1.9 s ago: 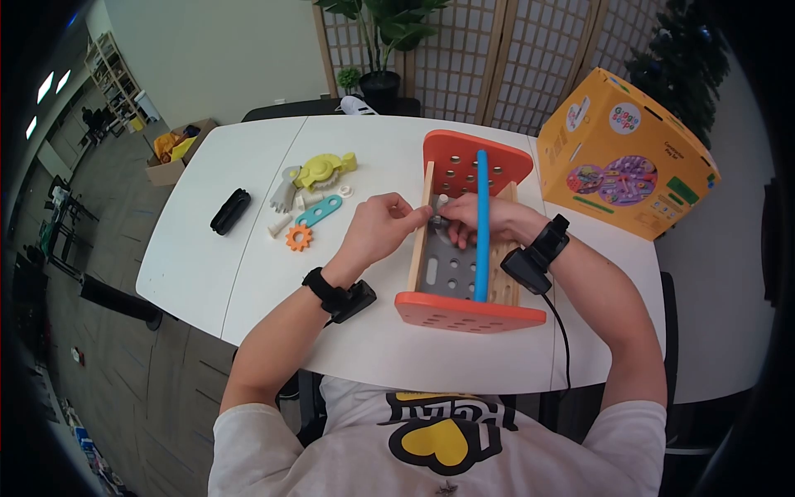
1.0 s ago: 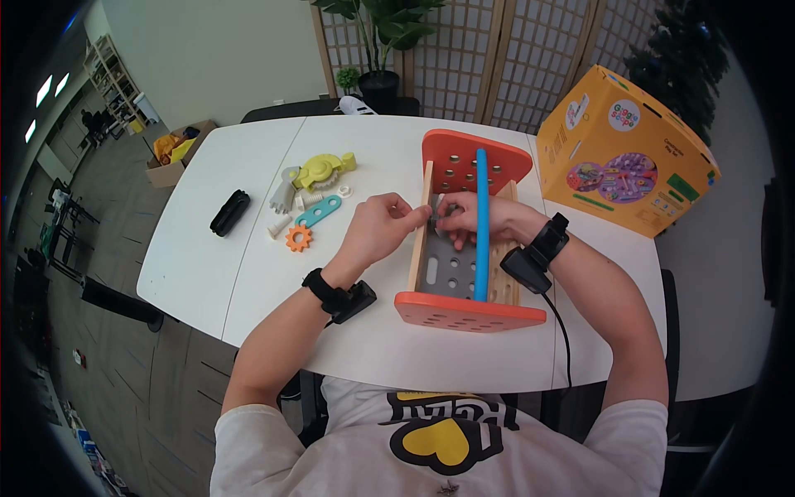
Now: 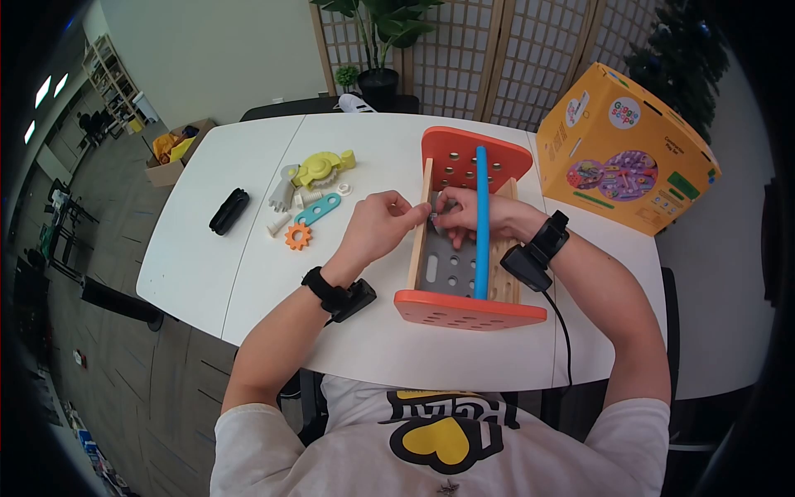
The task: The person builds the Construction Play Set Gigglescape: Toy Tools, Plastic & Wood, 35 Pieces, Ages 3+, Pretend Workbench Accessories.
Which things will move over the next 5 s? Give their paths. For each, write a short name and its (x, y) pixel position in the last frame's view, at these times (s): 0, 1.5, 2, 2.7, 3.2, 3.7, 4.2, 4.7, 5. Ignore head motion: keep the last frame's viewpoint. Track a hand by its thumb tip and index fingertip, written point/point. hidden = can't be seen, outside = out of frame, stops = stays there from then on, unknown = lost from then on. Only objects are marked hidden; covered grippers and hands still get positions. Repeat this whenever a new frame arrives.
wooden toy toolbox with red ends: (470, 231) (470, 232) (471, 233) (483, 236) (465, 227) (457, 215) (454, 164) (452, 168) (456, 179)
gray toy nut: (435, 216) (433, 216) (433, 216) (455, 214) (452, 203) (457, 192) hidden hidden hidden
gray toy bolt: hidden hidden hidden hidden hidden hidden (472, 113) (485, 170) (492, 192)
left hand: (427, 209)/(406, 222) (427, 207)/(407, 222) (427, 208)/(406, 223) (423, 303)/(422, 276) (371, 248)/(369, 223) (361, 204)/(377, 239) (346, 159)/(361, 144) (360, 188)/(356, 152) (373, 217)/(362, 166)
right hand: (435, 215)/(437, 220) (436, 217)/(438, 221) (434, 213)/(435, 227) (491, 208)/(484, 201) (564, 143)/(548, 143) (532, 141)/(512, 165) (563, 135)/(531, 141) (531, 220)/(529, 180) (529, 238)/(529, 196)

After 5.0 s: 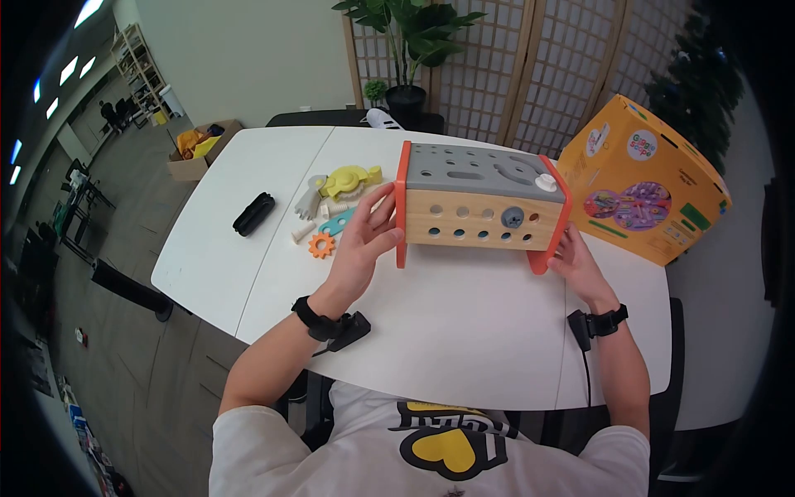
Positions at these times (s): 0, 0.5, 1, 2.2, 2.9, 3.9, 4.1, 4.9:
orange toy gear: (322, 245) (322, 245) (322, 245) (322, 245) (317, 247) (317, 234) (324, 239) (407, 264)
long white toy bolt: (303, 232) (303, 232) hidden hidden hidden (302, 242) (314, 244) (410, 246)
left hand: (400, 233)/(392, 183) (403, 246)/(401, 205) (319, 199)/(323, 195) (310, 225)/(307, 213) (308, 229)/(303, 216) (306, 257)/(299, 233) (331, 260)/(311, 224) (407, 285)/(397, 251)
right hand: (545, 263)/(547, 223) (546, 262)/(548, 235) (458, 303)/(480, 286) (350, 278)/(359, 265) (327, 262)/(339, 245) (327, 255)/(329, 218) (337, 263)/(332, 220) (408, 283)/(419, 259)

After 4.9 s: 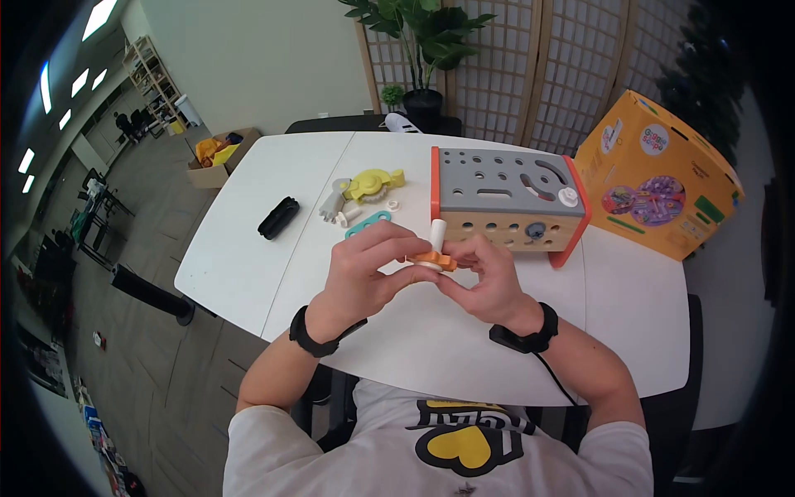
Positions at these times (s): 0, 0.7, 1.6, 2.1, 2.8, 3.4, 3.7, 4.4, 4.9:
wooden toy toolbox with red ends: (507, 204) (507, 204) (511, 200) (511, 200) (510, 201) (507, 204) (507, 204) (499, 210) (490, 219)
orange toy gear: (434, 260) (484, 274) (499, 249) (497, 238) (502, 237) (484, 254) stops
long white toy bolt: (436, 242) (479, 255) (497, 240) (498, 242) (499, 241) (485, 262) stops
yellow and gray toy saw: (363, 188) (363, 188) (363, 188) (363, 188) (363, 188) (363, 188) (363, 188) (364, 173) (380, 119)
left hand: (433, 280)/(424, 247) (472, 290)/(477, 269) (491, 260)/(502, 198) (496, 250)/(507, 202) (500, 249)/(513, 195) (454, 184)/(455, 159) (346, 177)/(343, 165) (333, 184)/(337, 161) (370, 138)/(367, 105)
right hand: (434, 279)/(445, 256) (474, 285)/(486, 263) (490, 261)/(503, 252) (490, 249)/(503, 242) (495, 256)/(501, 239) (519, 260)/(525, 239) (570, 206)/(572, 200) (535, 204)/(539, 181) (530, 213)/(533, 186)

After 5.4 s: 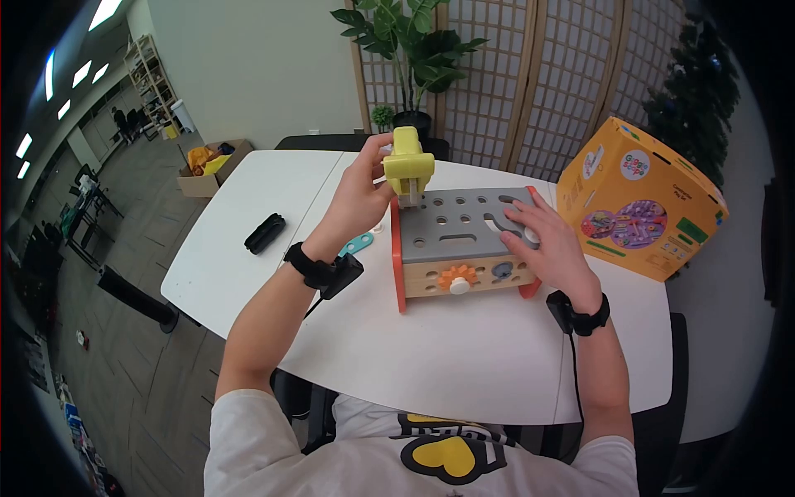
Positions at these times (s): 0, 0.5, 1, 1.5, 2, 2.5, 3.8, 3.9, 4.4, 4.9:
wooden toy toolbox with red ends: (466, 245) (465, 244) (463, 246) (463, 249) (462, 253) (464, 253) (466, 250) (469, 252) (472, 263) (476, 264)
orange toy gear: (458, 278) (458, 278) (458, 278) (491, 276) (492, 277) (488, 275) (447, 210) (449, 210) (455, 216) (459, 217)
long white toy bolt: (460, 286) (460, 286) (460, 286) (497, 281) (498, 281) (494, 281) (447, 201) (449, 201) (455, 208) (458, 209)
white toy bolt: hidden hidden hidden hidden (381, 249) (397, 242) hidden hidden hidden hidden
yellow and gray toy saw: (406, 166) (420, 184) (426, 182) (466, 194) (469, 195) (464, 191) (410, 155) (412, 161) (422, 180) (422, 180)
white toy nut: (376, 226) (376, 226) (376, 226) (376, 226) (376, 226) (376, 226) (376, 226) (376, 226) (376, 226) (395, 221)
gray toy bolt: (502, 270) (502, 270) (502, 270) (515, 257) (516, 258) (518, 257) (492, 211) (493, 211) (498, 218) (500, 218)
left hand: (399, 178)/(402, 138) (407, 188)/(410, 157) (376, 203)/(375, 167) (338, 235)/(335, 229) (386, 256)/(384, 244) (397, 251)/(390, 239) (380, 207)/(396, 220) (384, 211)/(397, 228) (398, 224)/(407, 252) (377, 227)/(381, 221)
right hand: (505, 239)/(510, 213) (506, 238)/(510, 213) (525, 224)/(512, 211) (528, 208)/(512, 199) (531, 206)/(514, 197) (548, 237)/(536, 197) (539, 221)/(524, 229) (541, 219)/(526, 226) (546, 221)/(532, 228) (545, 228)/(554, 209)

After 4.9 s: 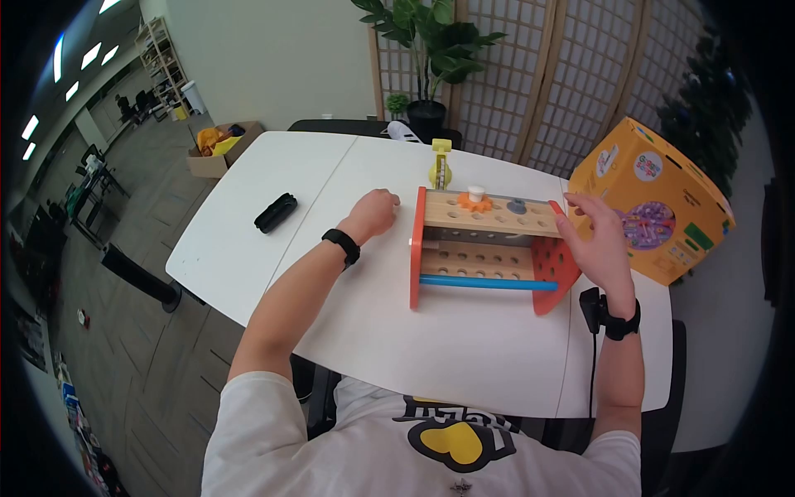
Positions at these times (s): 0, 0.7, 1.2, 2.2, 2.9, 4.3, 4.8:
white toy nut: (410, 206) (448, 197) (449, 256) (447, 248) (442, 249) stops
left hand: (391, 212)/(395, 206) (443, 211)/(438, 196) (411, 198)/(414, 193) (413, 254)/(412, 246) stops
right hand: (561, 219)/(570, 202) (463, 224)/(453, 196) (452, 261)/(451, 250) stops

